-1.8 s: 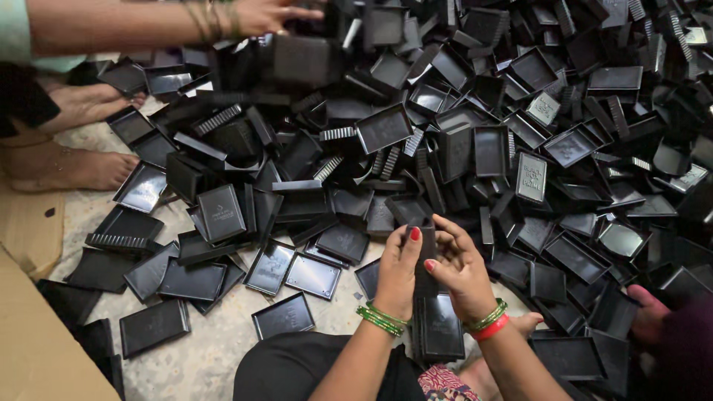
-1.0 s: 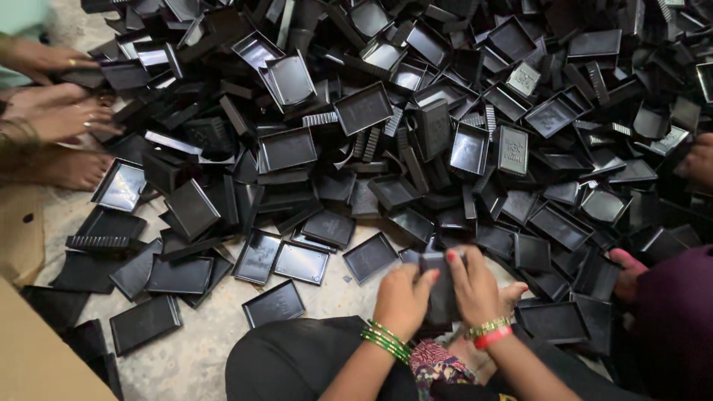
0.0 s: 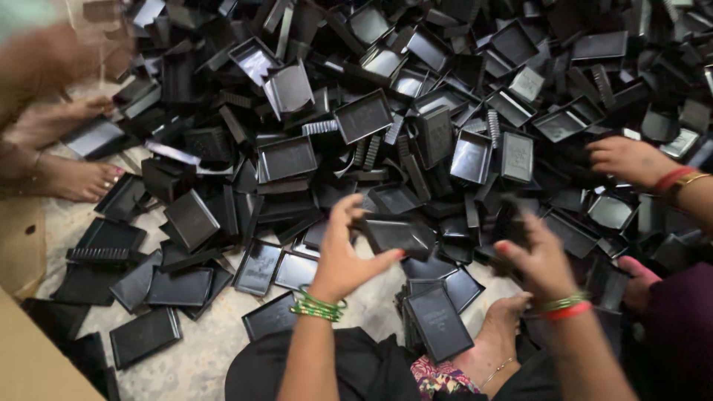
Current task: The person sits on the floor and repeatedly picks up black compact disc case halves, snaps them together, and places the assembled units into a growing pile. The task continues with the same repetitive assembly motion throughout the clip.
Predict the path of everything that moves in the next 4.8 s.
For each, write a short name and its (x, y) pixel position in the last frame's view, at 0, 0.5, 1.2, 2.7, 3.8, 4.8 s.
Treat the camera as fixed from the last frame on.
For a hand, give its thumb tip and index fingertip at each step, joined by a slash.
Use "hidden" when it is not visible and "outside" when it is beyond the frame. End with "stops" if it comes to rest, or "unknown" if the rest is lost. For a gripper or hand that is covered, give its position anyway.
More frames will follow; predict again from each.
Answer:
black case half: (398, 236) (411, 245) (443, 259) hidden hidden hidden
black case half: (510, 228) (438, 253) (455, 253) hidden hidden hidden
black case half: hidden hidden hidden hidden (416, 217) (418, 270)
black case half: hidden hidden hidden (454, 281) (444, 294) (431, 260)
left hand: (397, 257)/(366, 204) (418, 240)/(417, 210) (450, 257)/(433, 244) (328, 306)/(323, 279) (401, 224)/(393, 211) (416, 259)/(429, 253)
right hand: (497, 245)/(504, 204) (438, 257)/(434, 214) (460, 237)/(455, 236) outside (451, 306)/(453, 293) (420, 253)/(438, 227)

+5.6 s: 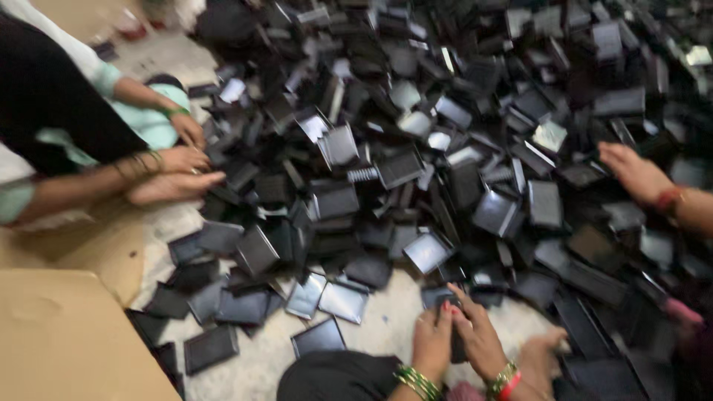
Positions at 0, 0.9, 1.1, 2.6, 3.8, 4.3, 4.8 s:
black case half: (455, 329) (457, 350) (454, 355) (451, 363) hidden hidden hidden
black case half: (457, 329) (461, 349) (457, 354) hidden hidden hidden hidden
black case half: (427, 252) (427, 252) (427, 252) (437, 303) (459, 345) hidden hidden
black case half: (437, 297) (437, 297) (437, 297) (460, 302) (462, 342) (461, 353) (461, 353)
left hand: (448, 310)/(451, 310) (439, 325)/(440, 331) (441, 332)/(432, 345) (432, 282)/(442, 283) (470, 342)/(454, 348) (447, 285)/(439, 258) (439, 266)/(428, 256)
right hand: (453, 313)/(451, 286) (464, 312)/(453, 315) (457, 317)/(457, 329) (472, 276)/(469, 267) (473, 307)/(467, 311) (494, 274)/(512, 249) (488, 272)/(503, 259)

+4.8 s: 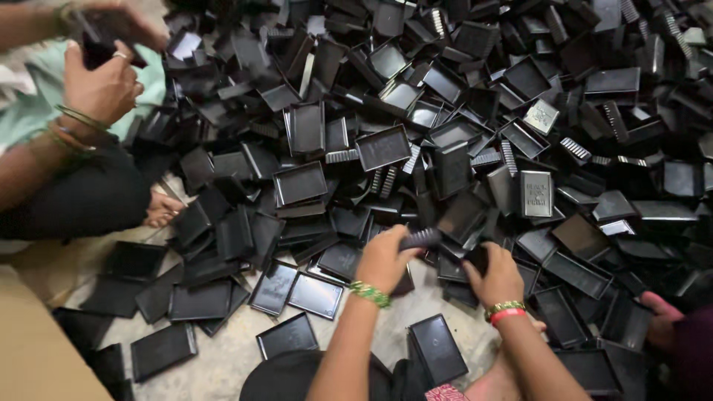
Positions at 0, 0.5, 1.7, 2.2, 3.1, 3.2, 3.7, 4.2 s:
black case half: (477, 258) (470, 266) (437, 300) (440, 350) (450, 356) stops
left hand: (418, 253)/(407, 242) (364, 297)/(318, 258) (424, 263)/(420, 253) (426, 323)/(403, 327) (422, 274)/(413, 250) (424, 285)/(416, 257) (443, 284)/(432, 252) (446, 288)/(429, 250)
right hand: (467, 258)/(483, 245) (478, 285)/(481, 257) (449, 271)/(444, 262) (444, 316)/(454, 314) (453, 282)/(440, 259) (440, 290)/(433, 259) (461, 290)/(457, 254) (459, 295)/(462, 255)

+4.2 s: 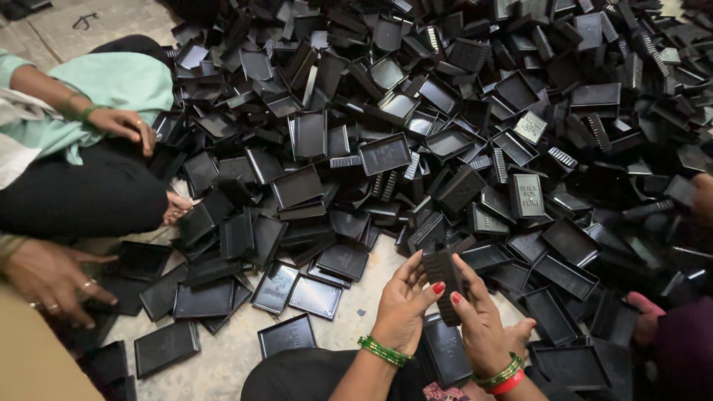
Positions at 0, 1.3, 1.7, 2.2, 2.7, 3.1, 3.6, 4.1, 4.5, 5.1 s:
black ribbed case: (444, 286) (460, 338) (447, 351) (450, 356) (450, 356) (450, 356) (450, 356) (450, 356) hidden hidden
black ribbed case half: hidden (425, 237) (425, 237) (426, 222) (428, 277) (430, 282) (439, 283) (459, 278) (466, 335) (455, 362)
black case half: hidden (456, 287) (456, 287) (470, 295) (444, 280) (455, 280) (449, 277) (464, 281) (470, 335) hidden
left hand: (442, 289)/(425, 253) (462, 337)/(449, 345) (426, 325)/(405, 334) (442, 240)/(430, 214) (427, 281)/(400, 262) (429, 279)/(420, 254) (447, 292)/(427, 256) (455, 306)/(437, 255) (464, 325)/(453, 332) (352, 261)/(354, 242)
right hand: (454, 296)/(457, 258) (471, 315)/(472, 314) (452, 333)/(464, 326) (469, 291)/(478, 288) (432, 289)/(431, 263) (468, 264)/(448, 243) (459, 276)/(457, 247) (468, 288)/(466, 252) (480, 292)/(477, 288) (412, 252)/(441, 220)

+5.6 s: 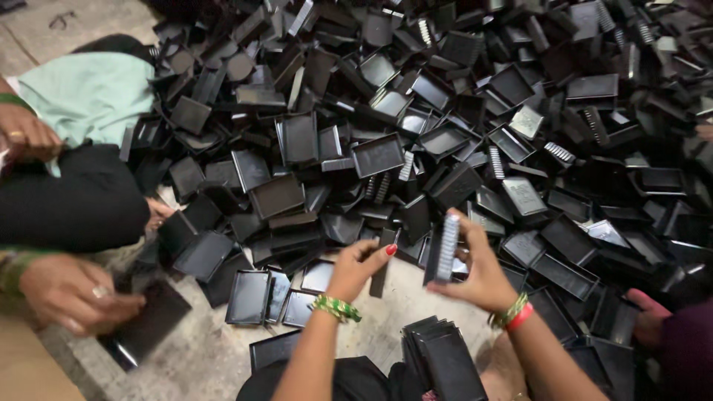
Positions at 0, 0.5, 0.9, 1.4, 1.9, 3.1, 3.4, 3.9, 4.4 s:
black ribbed case half: (443, 251) (429, 291) (424, 289) (464, 358) (466, 368) hidden hidden hidden hidden
black case half: (382, 262) (417, 288) (415, 291) (461, 360) hidden hidden hidden hidden hidden
black case half: (320, 276) (320, 276) (320, 276) (320, 276) (325, 271) (407, 289) (413, 301) (411, 308) (446, 324)
black ribbed case half: (472, 262) (472, 262) (472, 262) (472, 262) (451, 259) (422, 307) (430, 307) (412, 313) (450, 335)
left hand: (394, 247)/(392, 246) (416, 267)/(431, 280) (390, 250)/(425, 266) (461, 339)/(425, 348) (345, 268)/(343, 268) (426, 269)/(406, 252) (414, 273)/(400, 248) (389, 275)/(398, 258) (428, 275)/(409, 299)
right hand: (430, 290)/(453, 211) (420, 335)/(433, 248) (429, 328)/(428, 261) (475, 354)/(490, 323) (457, 276)/(451, 229) (436, 266)/(417, 260) (443, 263)/(427, 246) (435, 279)/(414, 258) (449, 312)/(451, 295)

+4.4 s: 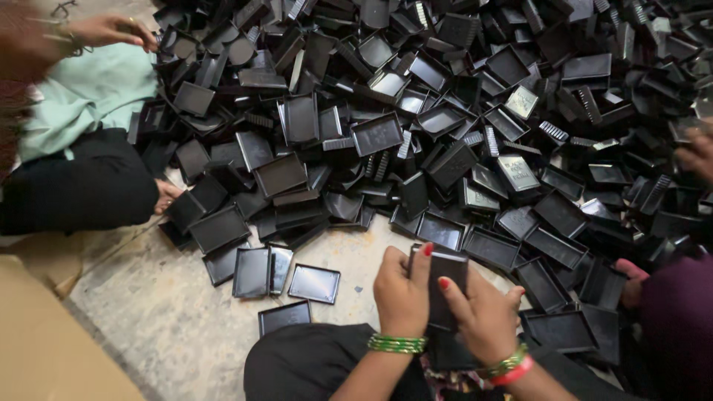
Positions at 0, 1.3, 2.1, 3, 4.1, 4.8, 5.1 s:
black case half: (442, 287) (400, 267) hidden hidden hidden hidden hidden
black ribbed case half: (444, 287) (404, 286) hidden hidden hidden hidden hidden
black case half: (314, 283) (314, 283) (314, 283) (373, 263) (386, 269) (372, 273) (379, 281)
black ribbed case half: hidden hidden hidden (423, 285) (391, 265) (375, 273) (382, 281)
left hand: (426, 249)/(408, 272) (385, 252)/(300, 216) (299, 251)/(284, 209) (372, 241)/(378, 242) (366, 247)/(387, 252) (344, 246)/(353, 258) (368, 249)/(355, 271)
right hand: (446, 285)/(448, 270) (439, 235)/(389, 235) (396, 246)/(397, 230) (416, 282)/(429, 258) (386, 270)/(393, 235) (381, 262)/(369, 251) (377, 286)/(378, 271)

